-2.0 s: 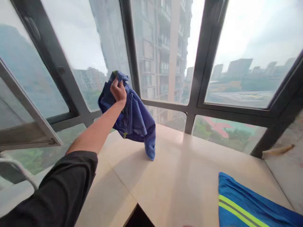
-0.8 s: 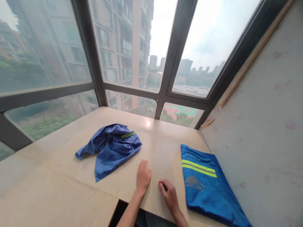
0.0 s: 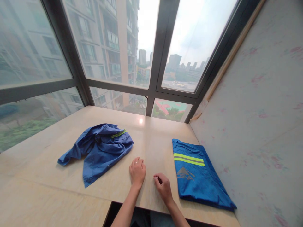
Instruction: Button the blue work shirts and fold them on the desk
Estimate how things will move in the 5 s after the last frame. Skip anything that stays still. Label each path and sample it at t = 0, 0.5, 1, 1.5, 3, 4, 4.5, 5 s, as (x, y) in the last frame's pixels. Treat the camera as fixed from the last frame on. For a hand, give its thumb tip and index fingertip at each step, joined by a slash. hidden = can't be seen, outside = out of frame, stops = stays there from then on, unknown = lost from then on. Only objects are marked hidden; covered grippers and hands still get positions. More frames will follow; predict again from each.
bright blue work shirt with yellow stripes: (198, 175) (198, 175) (198, 175) (198, 175) (200, 177) (175, 176) (181, 153) (171, 169)
left hand: (141, 164)/(143, 161) (142, 164)/(144, 161) (142, 164)/(144, 160) (142, 164)/(144, 160) (150, 169)/(151, 167) (174, 198)/(170, 194) unknown
right hand: (156, 176)/(153, 178) (156, 176)/(153, 178) (156, 176)/(153, 178) (157, 177)/(154, 177) (174, 172)/(170, 164) (178, 150)/(180, 153) (166, 163)/(165, 163) (156, 202)/(152, 195)

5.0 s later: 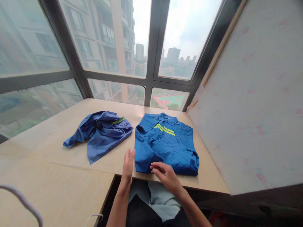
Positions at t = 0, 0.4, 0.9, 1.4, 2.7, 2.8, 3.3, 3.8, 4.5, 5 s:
left hand: (133, 151)/(131, 148) (157, 166)/(150, 152) (118, 157)/(112, 156) (145, 157)/(140, 151) (145, 153)/(148, 151) (145, 152)/(149, 151) (154, 153)/(156, 152) (159, 157)/(156, 165) (157, 163)/(158, 165) (158, 161)/(159, 164)
right hand: (153, 170)/(150, 166) (161, 150)/(158, 140) (162, 156)/(158, 145) (159, 156)/(154, 150) (156, 151)/(153, 147) (159, 148)/(156, 148) (161, 152)/(159, 153) (158, 160)/(154, 162) (161, 160)/(160, 163) (164, 159)/(163, 161)

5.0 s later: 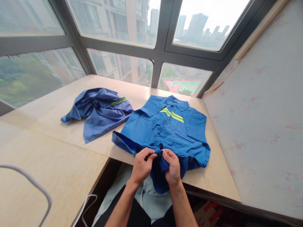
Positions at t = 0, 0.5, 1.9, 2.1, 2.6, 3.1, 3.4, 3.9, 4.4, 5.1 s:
left hand: (155, 153)/(156, 156) (159, 156)/(160, 157) (157, 154)/(158, 154) (157, 156)/(161, 156) (157, 158)/(160, 161) (158, 157)/(161, 164) (156, 157)/(158, 164) (153, 154)/(154, 161) (156, 153)/(154, 161) (134, 152)/(131, 160)
right hand: (163, 152)/(161, 153) (163, 153)/(163, 156) (162, 153)/(159, 157) (162, 152)/(160, 158) (161, 154)/(160, 160) (162, 154)/(161, 161) (161, 154)/(161, 161) (161, 155)/(160, 161) (159, 156)/(159, 162) (191, 151)/(188, 150)

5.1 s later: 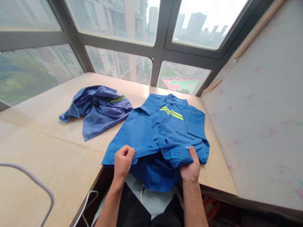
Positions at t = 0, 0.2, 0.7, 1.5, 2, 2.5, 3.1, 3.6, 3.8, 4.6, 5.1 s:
left hand: (134, 149)/(131, 157) (129, 152)/(128, 151) (157, 154)/(156, 148) (153, 153)/(158, 153) (152, 151)/(156, 151) (151, 151)/(153, 149) (149, 151)/(151, 146) (146, 149)/(148, 148) (143, 149)/(146, 147) (162, 141)/(166, 139) (162, 140)/(167, 138)
right hand: (190, 147)/(187, 147) (191, 148)/(188, 149) (171, 161)/(164, 151) (162, 150)/(155, 149) (159, 150)/(155, 151) (157, 150)/(155, 153) (153, 156)/(153, 147) (161, 151)/(158, 149) (168, 149)/(167, 148) (182, 151)/(181, 150) (169, 145)/(163, 138)

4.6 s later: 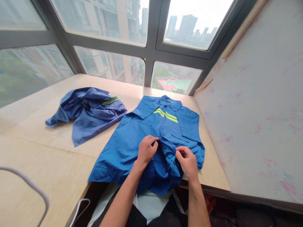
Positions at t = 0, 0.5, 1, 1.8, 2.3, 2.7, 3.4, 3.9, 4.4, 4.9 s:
left hand: (156, 142)/(160, 139) (156, 141)/(161, 139) (158, 139)/(162, 139) (157, 138)/(161, 139) (161, 140)/(161, 140) (159, 141)/(161, 141) (159, 140)/(159, 140) (147, 137)/(147, 137) (156, 136)/(159, 133) (156, 136)/(158, 134)
right hand: (177, 151)/(176, 150) (163, 145)/(157, 139) (165, 140)/(160, 138) (164, 137)/(159, 137) (163, 138)/(160, 139) (163, 138)/(161, 140) (163, 139)/(161, 139) (176, 137)/(175, 140) (161, 137)/(155, 136) (168, 135)/(163, 135)

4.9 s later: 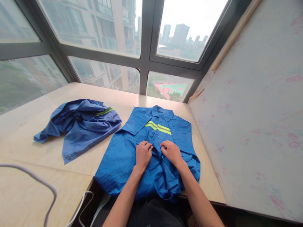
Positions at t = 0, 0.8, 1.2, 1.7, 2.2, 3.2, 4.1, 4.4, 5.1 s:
bright blue work shirt with yellow stripes: (152, 150) (153, 151) (153, 151) (153, 151) (153, 151) (152, 156) stops
left hand: (151, 147)/(153, 145) (150, 146)/(153, 144) (150, 144)/(152, 144) (150, 145)/(153, 145) (143, 141)/(145, 142) (156, 147)/(157, 140) (154, 146)/(156, 146) (158, 149)/(156, 146) (145, 142)/(146, 140)
right hand: (163, 147)/(159, 147) (158, 144)/(155, 144) (154, 146)/(150, 144) (154, 145)/(152, 145) (165, 142)/(163, 144) (158, 146)/(154, 147) (160, 143)/(157, 145) (160, 143)/(157, 145) (171, 138)/(168, 138)

